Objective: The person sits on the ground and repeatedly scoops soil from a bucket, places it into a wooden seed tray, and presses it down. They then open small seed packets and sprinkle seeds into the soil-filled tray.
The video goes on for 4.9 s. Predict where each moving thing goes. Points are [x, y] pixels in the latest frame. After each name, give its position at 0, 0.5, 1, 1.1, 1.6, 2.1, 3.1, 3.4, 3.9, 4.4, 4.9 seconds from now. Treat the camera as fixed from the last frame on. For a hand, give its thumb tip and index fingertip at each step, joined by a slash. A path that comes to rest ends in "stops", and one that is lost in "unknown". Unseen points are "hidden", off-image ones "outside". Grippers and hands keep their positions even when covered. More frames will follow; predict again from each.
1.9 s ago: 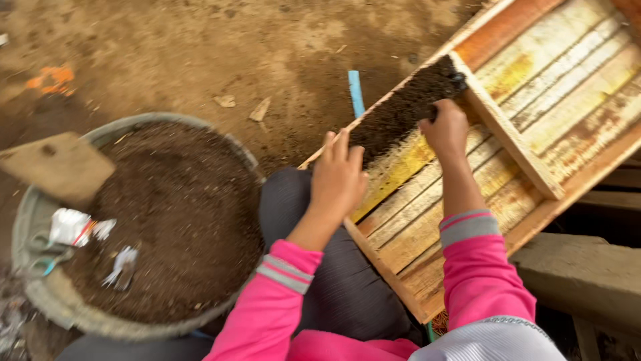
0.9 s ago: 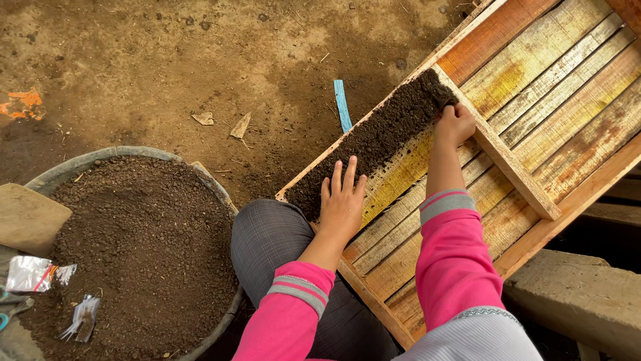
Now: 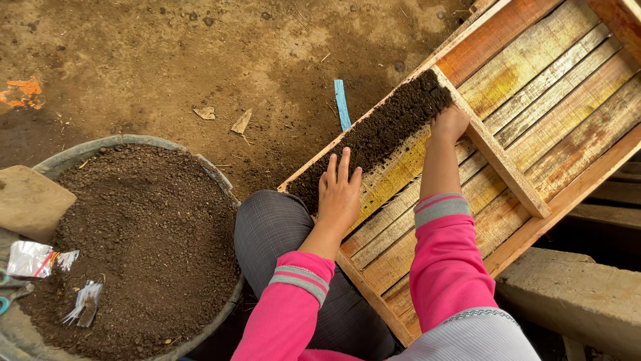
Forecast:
left hand: [350, 195]/[358, 171] [303, 164]/[296, 146] [299, 174]/[289, 154] [303, 174]/[294, 153] [311, 178]/[305, 158] [335, 202]/[338, 183] [335, 200]/[337, 184] [336, 200]/[337, 184] [336, 201]/[337, 185] [330, 196]/[334, 179] [331, 190]/[330, 174]
right hand: [444, 116]/[444, 102] [384, 186]/[388, 174] [316, 209]/[319, 200] [317, 203]/[329, 192] [328, 198]/[356, 186] [351, 180]/[380, 172] [387, 143]/[414, 143] [399, 134]/[426, 136] [406, 121]/[436, 119] [448, 122]/[450, 118] [400, 153]/[399, 157]

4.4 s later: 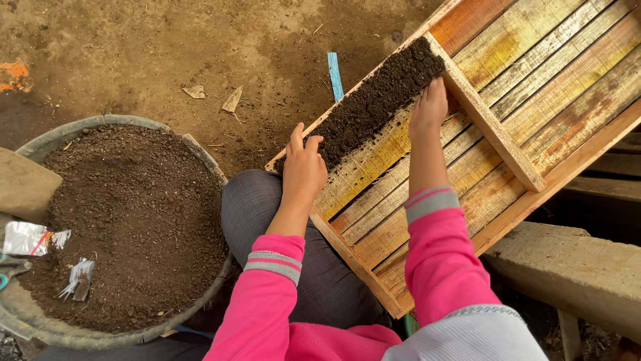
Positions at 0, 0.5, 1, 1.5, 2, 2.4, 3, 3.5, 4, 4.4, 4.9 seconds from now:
small soil-filled plastic bag: hidden [392, 119] [341, 178] [308, 194] [308, 194] [308, 194] [310, 195] hidden hidden hidden hidden
left hand: [316, 158]/[319, 142] [316, 152]/[315, 136] [297, 135]/[293, 124] [300, 137]/[295, 124] [303, 139]/[298, 128] [299, 139]/[294, 126] [268, 170]/[260, 151] [102, 252]/[90, 237] [62, 269]/[51, 265] [80, 266]/[80, 267] [59, 276]/[41, 280]
right hand: [438, 81]/[442, 78] [391, 117]/[389, 121] [356, 171]/[354, 173] [341, 139]/[370, 136] [419, 75]/[437, 80] [327, 164]/[340, 161] [320, 188]/[318, 178] [314, 192]/[311, 185] [142, 210]/[151, 195] [103, 244]/[118, 224] [101, 234]/[103, 232]

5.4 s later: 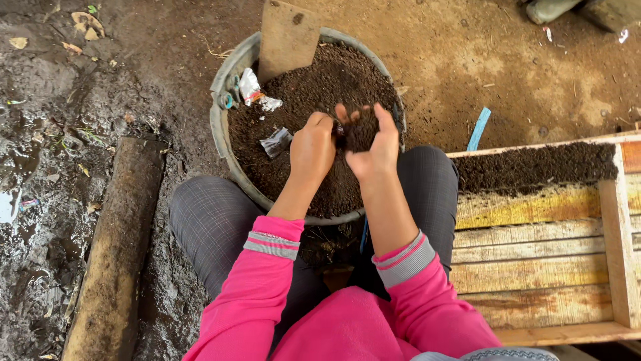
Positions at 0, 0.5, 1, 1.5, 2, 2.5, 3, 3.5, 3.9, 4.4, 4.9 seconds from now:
small clear plastic seedling bag: [338, 130] [334, 142] [490, 183] hidden hidden hidden hidden hidden hidden hidden hidden
small clear plastic seedling bag: hidden hidden hidden hidden [285, 139] [292, 139] [318, 137] [339, 134] [374, 143] hidden hidden
left hand: [328, 132]/[330, 123] [331, 148]/[335, 139] [478, 180]/[483, 175] [525, 201]/[513, 212] [278, 145]/[274, 141] [289, 136]/[287, 132] [302, 125]/[306, 124] [327, 146]/[329, 140] [366, 132]/[362, 123] [496, 207]/[500, 206] [412, 157]/[413, 165]
right hand: [375, 106]/[364, 113] [347, 148]/[335, 104] [486, 183]/[502, 179] [469, 180]/[471, 184] [299, 130]/[298, 120] [296, 138]/[294, 135] [309, 145]/[318, 134] [342, 109]/[331, 110] [363, 154]/[369, 135] [458, 204]/[468, 203] [472, 181]/[471, 194]

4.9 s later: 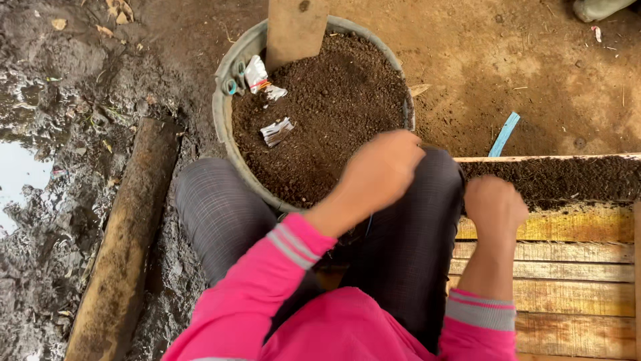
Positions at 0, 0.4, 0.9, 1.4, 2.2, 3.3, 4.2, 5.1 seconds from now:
small clear plastic seedling bag: hidden [290, 130] [301, 140] [322, 124] [339, 140] hidden hidden hidden
small clear plastic seedling bag: hidden hidden hidden hidden hidden [363, 138] [313, 118] [309, 125]
left hand: [413, 153]/[415, 162] [286, 136]/[277, 135] [301, 126]/[295, 125] [310, 118]/[316, 115] [322, 134]/[325, 122] [433, 166]/[440, 164] [315, 117]/[314, 118] [302, 119]/[297, 114]
right hand: [485, 186]/[483, 201] [315, 126]/[311, 123] [304, 124]/[304, 124] [327, 118]/[325, 123] [330, 154]/[333, 139] [449, 147]/[450, 144] [315, 116]/[322, 113] [327, 126]/[343, 126]

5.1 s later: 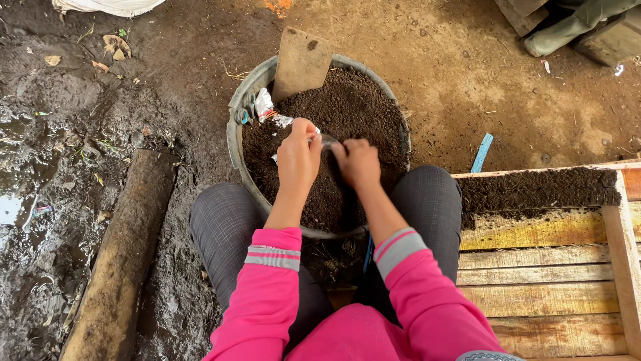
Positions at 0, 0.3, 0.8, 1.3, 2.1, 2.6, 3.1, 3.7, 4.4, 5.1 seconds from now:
small clear plastic seedling bag: [327, 141] [339, 139] [349, 155] [459, 167] hidden hidden hidden hidden hidden hidden
small clear plastic seedling bag: hidden [307, 130] [307, 130] [307, 130] [307, 130] [309, 129] [300, 127] [304, 144] [354, 152] [382, 153]
left hand: [314, 138]/[310, 133] [330, 137]/[335, 135] [345, 165]/[343, 154] [421, 160]/[417, 153] [434, 177]/[445, 174] [288, 132]/[281, 121] [291, 126]/[291, 125] [287, 136]/[281, 128] [350, 157]/[351, 149] [361, 172]/[367, 145]
right hand: [332, 145]/[345, 144] [359, 130]/[348, 140] [360, 144]/[346, 134] [432, 172]/[443, 159] [464, 167]/[461, 164] [307, 143]/[313, 140] [317, 124]/[314, 123] [310, 132]/[309, 134] [379, 119]/[366, 133] [374, 161]/[376, 142]

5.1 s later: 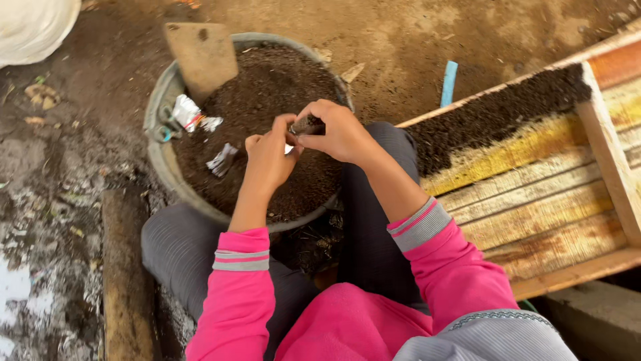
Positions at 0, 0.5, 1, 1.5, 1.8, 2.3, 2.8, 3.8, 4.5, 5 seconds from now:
small clear plastic seedling bag: [306, 126] [470, 152] hidden hidden hidden hidden hidden hidden hidden hidden
small clear plastic seedling bag: hidden [294, 145] [294, 145] [266, 132] [251, 133] [224, 135] [249, 125] [308, 125] [464, 159] hidden
stack of flat clear plastic bags: [222, 159] [222, 159] [222, 159] [222, 159] [222, 159] [222, 159] [222, 159] [233, 148] [227, 161] [227, 161]
left hand: [296, 152]/[292, 122] [468, 183]/[470, 185] [401, 145]/[405, 145] [251, 129]/[256, 124] [230, 131]/[237, 126] [204, 139]/[203, 132] [234, 127]/[240, 123] [224, 144]/[225, 136] [459, 199]/[456, 199] [312, 135]/[318, 132]
right hand: [299, 139]/[296, 118] [458, 161]/[467, 152] [450, 125]/[453, 122] [284, 122]/[286, 113] [255, 135]/[260, 138] [234, 142]/[233, 134] [255, 110]/[267, 118] [300, 137]/[297, 122] [457, 166]/[464, 157] [329, 126]/[330, 124]

